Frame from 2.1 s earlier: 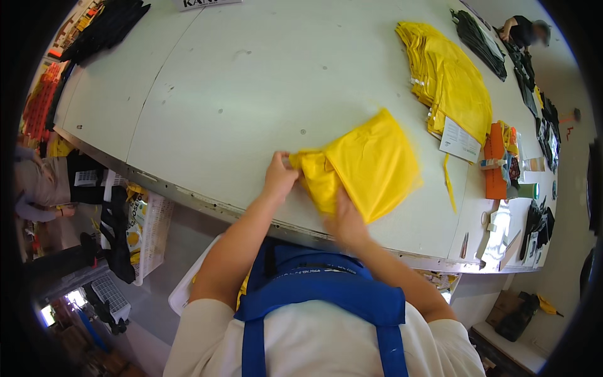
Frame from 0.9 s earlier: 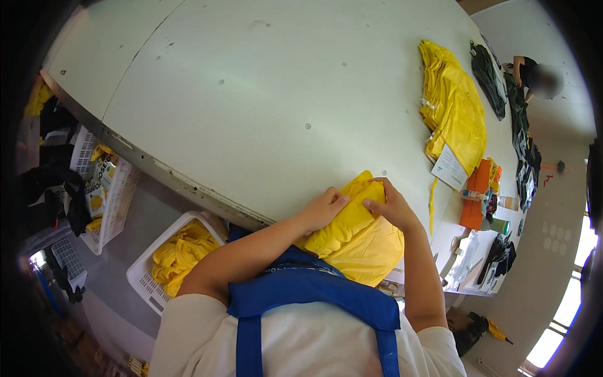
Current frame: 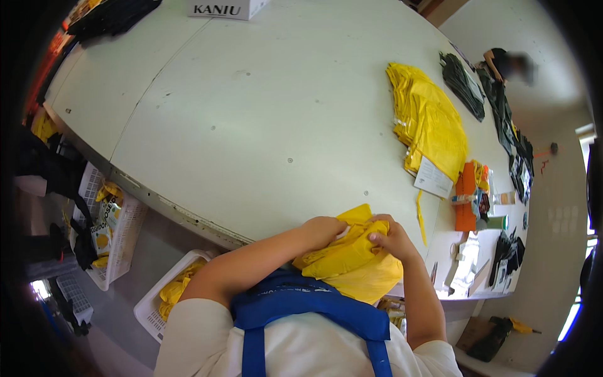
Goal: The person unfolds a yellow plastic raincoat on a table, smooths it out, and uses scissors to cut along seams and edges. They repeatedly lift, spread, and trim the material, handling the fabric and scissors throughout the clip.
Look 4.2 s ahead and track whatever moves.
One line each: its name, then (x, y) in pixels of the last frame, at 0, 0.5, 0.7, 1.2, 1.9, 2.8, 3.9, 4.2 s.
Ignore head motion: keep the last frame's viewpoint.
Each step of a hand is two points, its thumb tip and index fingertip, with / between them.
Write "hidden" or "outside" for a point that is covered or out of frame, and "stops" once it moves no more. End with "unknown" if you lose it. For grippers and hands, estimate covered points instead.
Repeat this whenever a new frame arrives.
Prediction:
yellow zip pouch with folded raincoat: (356, 256) (349, 260) (348, 260) (346, 255) (357, 236) (356, 231) (353, 237) (352, 236)
left hand: (335, 237)/(338, 234) (337, 214)/(336, 209) (341, 218)/(339, 214) (344, 225)/(340, 225) (305, 244)/(303, 237) (321, 231)/(321, 221) (320, 232)/(316, 227) (327, 230)/(323, 226)
right hand: (368, 235)/(372, 222) (352, 231)/(350, 219) (348, 230)/(350, 219) (355, 211)/(361, 201) (310, 256)/(318, 226) (308, 246)/(324, 216) (317, 234)/(329, 213) (329, 234)/(345, 209)

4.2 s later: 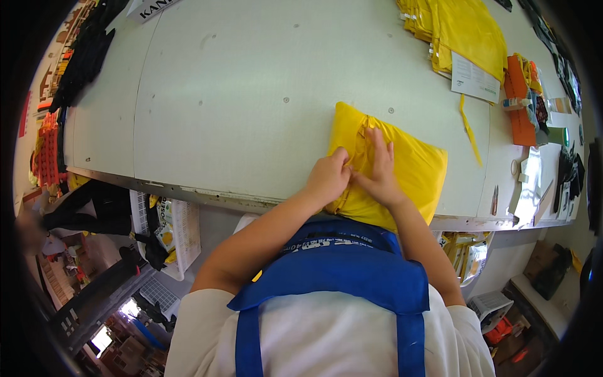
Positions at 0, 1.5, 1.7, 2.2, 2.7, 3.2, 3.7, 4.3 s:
yellow zip pouch with folded raincoat: (386, 168) (390, 171) (389, 163) (378, 168) (405, 183) (471, 295) (482, 259) hidden
left hand: (352, 167)/(346, 163) (360, 159)/(355, 161) (349, 186)/(342, 185) (341, 210)/(332, 209) (366, 195)/(375, 173) (418, 281)/(433, 262) (369, 261)/(368, 251) (296, 243)/(283, 245)
right hand: (355, 172)/(367, 137) (351, 204)/(351, 200) (355, 187)/(358, 185) (363, 125)/(367, 124) (356, 214)/(404, 189) (463, 328)/(468, 323) (440, 279)/(443, 274) (398, 244)/(396, 238)

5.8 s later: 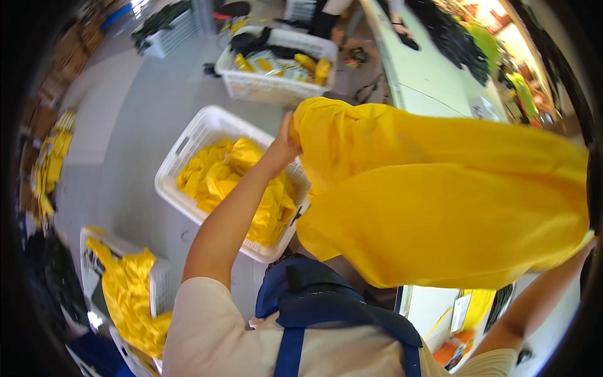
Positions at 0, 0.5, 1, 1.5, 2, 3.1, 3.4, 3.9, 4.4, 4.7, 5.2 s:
yellow hooded raincoat: (433, 193) (522, 194) (528, 201) (546, 213) (494, 225) (476, 229) (471, 220) (479, 215) (486, 221) (487, 223) (477, 221)
left hand: (309, 151)/(290, 118) outside unknown

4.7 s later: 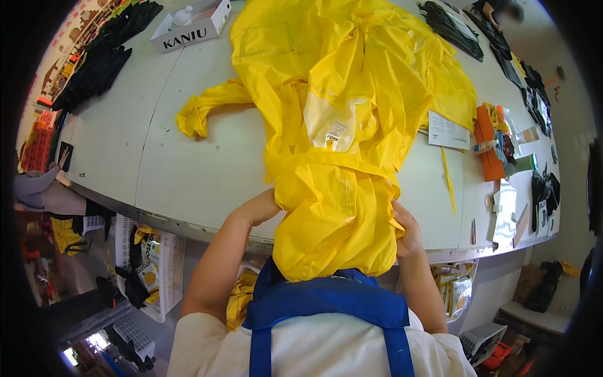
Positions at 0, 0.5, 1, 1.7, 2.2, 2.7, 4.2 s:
yellow hooded raincoat: (339, 108) (332, 114) (326, 106) (337, 114) (325, 120) (317, 118) (338, 131)
left hand: (298, 197)/(304, 194) (274, 242)/(269, 239) (274, 190)/(280, 173) (289, 270)/(295, 250) (320, 240)/(321, 224) (329, 220)/(327, 204) (287, 229)/(282, 228)
right hand: (394, 213)/(380, 191) (328, 218)/(333, 194) (369, 148)/(367, 138) (358, 229)/(355, 194) (337, 195)/(338, 175) (378, 193)/(366, 188) (381, 229)/(381, 208)

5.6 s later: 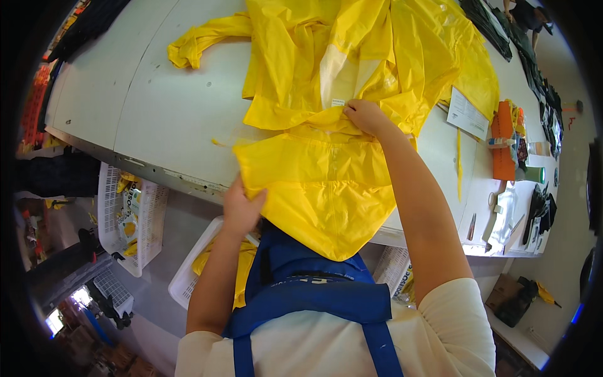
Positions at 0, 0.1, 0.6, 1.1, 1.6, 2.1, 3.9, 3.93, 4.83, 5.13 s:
yellow hooded raincoat: (339, 80) (341, 77) (341, 83) (345, 73) (340, 83) (345, 75) (347, 56) (348, 56) (347, 48) (346, 41)
left hand: (269, 192)/(262, 168) (313, 206)/(322, 183) (324, 197)/(332, 161) (312, 148)/(318, 120) (330, 209)/(345, 183) (333, 213)/(337, 199) (329, 155)/(328, 144) (330, 153)/(329, 142) (315, 133)/(316, 126) (316, 133)/(317, 128)
right hand: (345, 109)/(346, 108) (344, 110)/(345, 109) (399, 198)/(406, 194) (328, 210)/(325, 176) (368, 236)/(351, 219) (348, 174)/(358, 173) (357, 158)/(356, 150) (357, 156)/(356, 149) (361, 149)/(363, 136) (364, 152)/(365, 135)

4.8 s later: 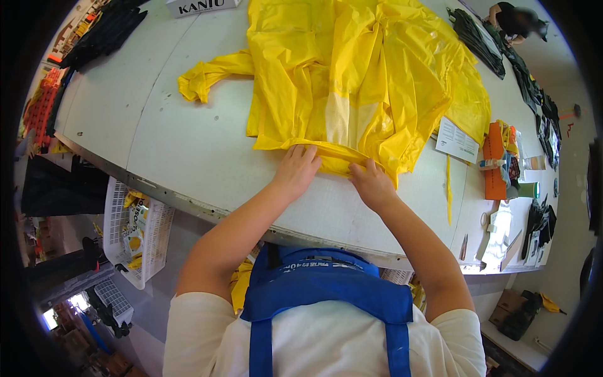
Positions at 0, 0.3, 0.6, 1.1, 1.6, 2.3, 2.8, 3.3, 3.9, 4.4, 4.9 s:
yellow hooded raincoat: (344, 85) (343, 78) (340, 96) (340, 103) (343, 112) (343, 114) (347, 115) (343, 135) (343, 147) (341, 143) (340, 143)
small thread scissors: (464, 246) (464, 246) (464, 246) (464, 246) (464, 246) (464, 246) (464, 246) (466, 242) (399, 201) (308, 208) (321, 198)
left hand: (314, 166)/(315, 159) (314, 166)/(315, 162) (300, 188)/(301, 185) (345, 204)/(349, 196) (349, 212)/(354, 207) (361, 215)/(355, 211) (328, 200)/(326, 199) (267, 224)/(268, 220) (276, 227)/(281, 200) (278, 230)/(286, 199) (279, 234)/(281, 201)
right hand: (355, 180)/(357, 168) (358, 182)/(358, 167) (351, 198)/(351, 194) (364, 193)/(366, 182) (377, 206)/(372, 200) (368, 221)/(370, 219) (373, 224)/(376, 221) (461, 237)/(477, 239) (409, 203)/(402, 193) (312, 214)/(313, 203) (310, 200)/(311, 196)

